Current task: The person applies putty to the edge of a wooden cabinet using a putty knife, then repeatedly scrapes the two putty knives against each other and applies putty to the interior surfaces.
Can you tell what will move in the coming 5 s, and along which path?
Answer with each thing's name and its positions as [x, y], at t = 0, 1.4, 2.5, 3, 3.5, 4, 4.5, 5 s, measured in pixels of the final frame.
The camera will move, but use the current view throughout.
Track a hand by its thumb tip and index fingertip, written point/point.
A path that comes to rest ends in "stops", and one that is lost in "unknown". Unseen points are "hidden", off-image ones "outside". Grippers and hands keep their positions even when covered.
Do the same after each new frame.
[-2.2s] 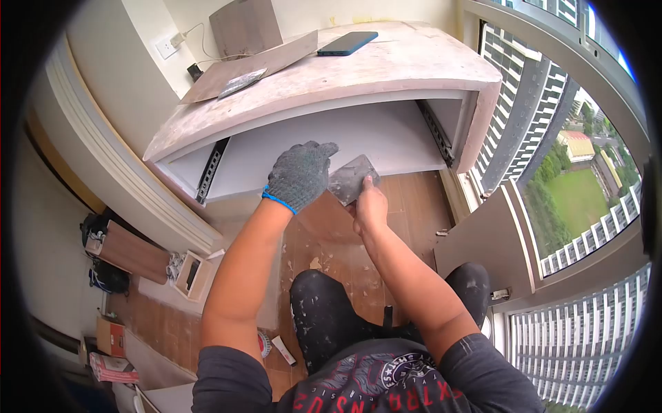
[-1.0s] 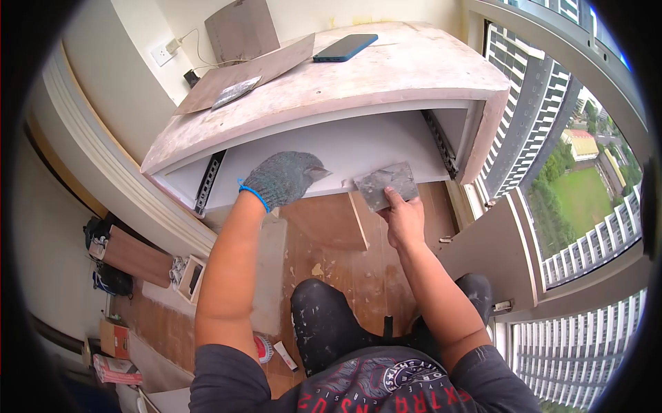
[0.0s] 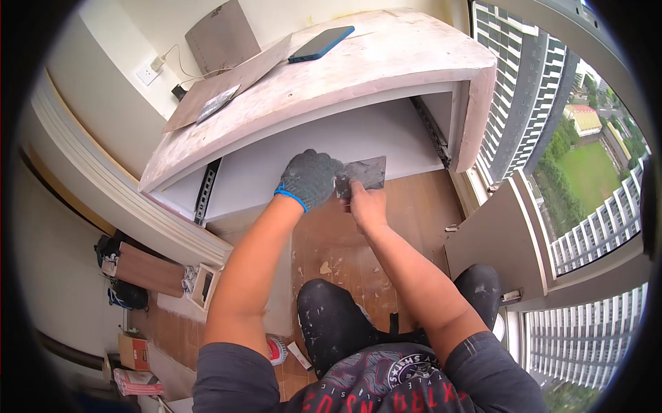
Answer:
dark stained metal putty knife: [362, 176] [375, 172] [376, 173] [375, 174] [376, 174] [376, 174] stops
left hand: [331, 180]/[334, 173] [355, 181]/[357, 167] [366, 174]/[371, 161] [376, 176]/[375, 168] [373, 173]/[371, 166] [379, 179]/[377, 170] [364, 183]/[368, 176] [374, 170]/[372, 164]
right hand: [352, 183]/[347, 192] [351, 179]/[346, 193] [348, 189]/[346, 197] [344, 197]/[348, 197] [348, 188]/[342, 199] [343, 198]/[345, 196] [349, 187]/[346, 198] [349, 193]/[348, 199]

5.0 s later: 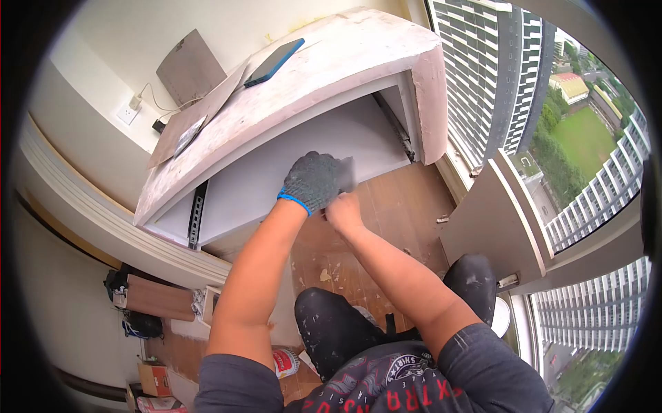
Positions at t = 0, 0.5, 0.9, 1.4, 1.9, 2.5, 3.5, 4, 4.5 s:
left hand: [340, 176]/[338, 170] [316, 165]/[320, 156] [308, 194]/[308, 189] [306, 181]/[304, 177] [302, 181]/[301, 179] [305, 180]/[305, 175] [317, 198]/[314, 186] [324, 207]/[332, 183] [330, 201]/[334, 180]
right hand: [323, 201]/[323, 207] [326, 182]/[318, 203] [321, 190]/[315, 204] stops

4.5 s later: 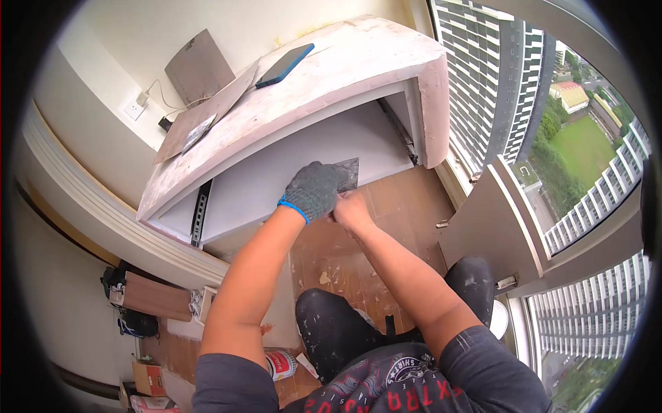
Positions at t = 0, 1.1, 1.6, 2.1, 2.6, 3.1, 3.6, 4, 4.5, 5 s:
dark stained metal putty knife: [346, 174] [337, 177] [348, 177] [334, 158] [341, 178] [351, 174] [356, 173] [356, 173] [362, 175] [363, 175]
left hand: [335, 201]/[340, 181] [326, 202]/[330, 193] [341, 169]/[341, 162] [268, 224]/[270, 208] [294, 198]/[303, 182] [328, 200]/[333, 180] [337, 197]/[342, 179] [334, 192]/[341, 176] [349, 172]/[344, 169] [353, 174]/[347, 174]
right hand: [330, 190]/[329, 204] [327, 193]/[327, 210] [327, 192]/[324, 208] [345, 186]/[349, 187] [336, 200]/[349, 211] [334, 186]/[332, 210] [332, 185]/[337, 213] [332, 188]/[330, 209] stops

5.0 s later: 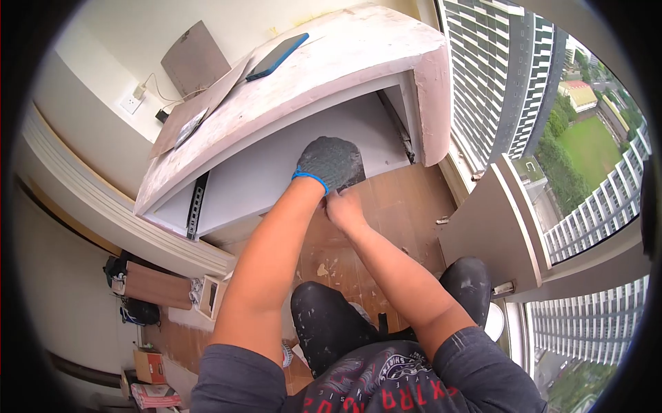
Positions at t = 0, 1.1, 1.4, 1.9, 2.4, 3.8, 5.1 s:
dark stained metal putty knife: [358, 171] [341, 171] [342, 173] [344, 172] [346, 171] [347, 164] [358, 162]
left hand: [346, 171]/[341, 170] [311, 177]/[315, 167] [314, 188]/[317, 175] [313, 200]/[321, 177] [320, 189]/[328, 172] [332, 190]/[332, 178] [339, 184]/[348, 162]
right hand: [325, 188]/[322, 206] [327, 180]/[317, 196] [327, 179]/[319, 200] [325, 182]/[322, 204] [325, 181]/[321, 203] [341, 178]/[337, 190] [340, 180]/[339, 198]

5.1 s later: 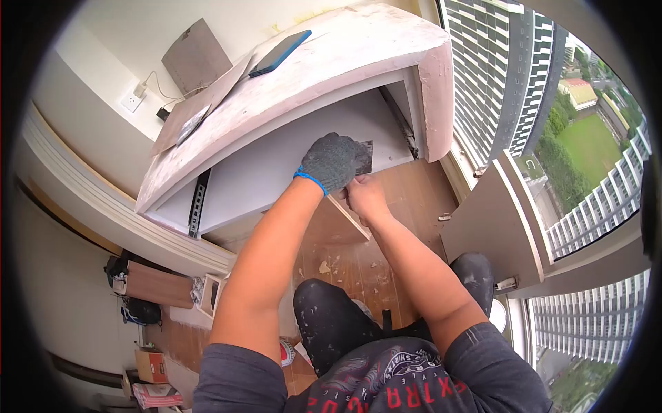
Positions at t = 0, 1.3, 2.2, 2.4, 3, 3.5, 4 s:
dark stained metal putty knife: [361, 158] [372, 232] [405, 230] [383, 248] [341, 247] [327, 248] [346, 237]
shiny metal putty knife: hidden [329, 132] [330, 217] [343, 255] [342, 244] [341, 236] [345, 253]
left hand: [343, 180]/[351, 158] [326, 135]/[331, 131] [330, 210]/[333, 198] [334, 246]/[339, 240] [344, 254]/[348, 243] [337, 252]/[342, 241] [342, 259]/[340, 245]
right hand: [343, 176]/[343, 193] [385, 245]/[384, 253] [408, 234]/[410, 217] [385, 252]/[386, 240] [341, 246]/[348, 249] [326, 250]/[330, 244] [347, 227]/[353, 231]

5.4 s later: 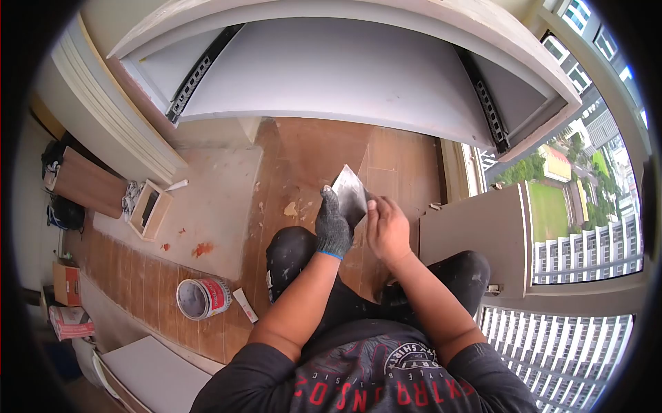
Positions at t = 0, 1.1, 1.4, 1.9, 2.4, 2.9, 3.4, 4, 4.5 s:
dark stained metal putty knife: [367, 201] [360, 198] [359, 198] [388, 200] [342, 208] [383, 198] [355, 217] [407, 208] [364, 240]
shiny metal putty knife: [349, 193] [344, 189] [343, 192] [343, 196] [349, 189] [359, 204] [353, 194] [375, 228] [353, 211]
left hand: [323, 190]/[347, 188] [345, 194]/[356, 192] [344, 197]/[350, 190] [331, 195]/[344, 192] [324, 194]/[345, 193] [333, 204]/[352, 198] [331, 196]/[354, 193] [359, 226]/[362, 217] [344, 194]/[373, 204]
right hand: [371, 203]/[373, 197] [371, 193]/[368, 198] [373, 180]/[368, 195] [401, 184]/[395, 193] [348, 213]/[349, 203] [394, 184]/[386, 194] [364, 219]/[365, 207] [425, 192]/[417, 201] [377, 229]/[368, 235]

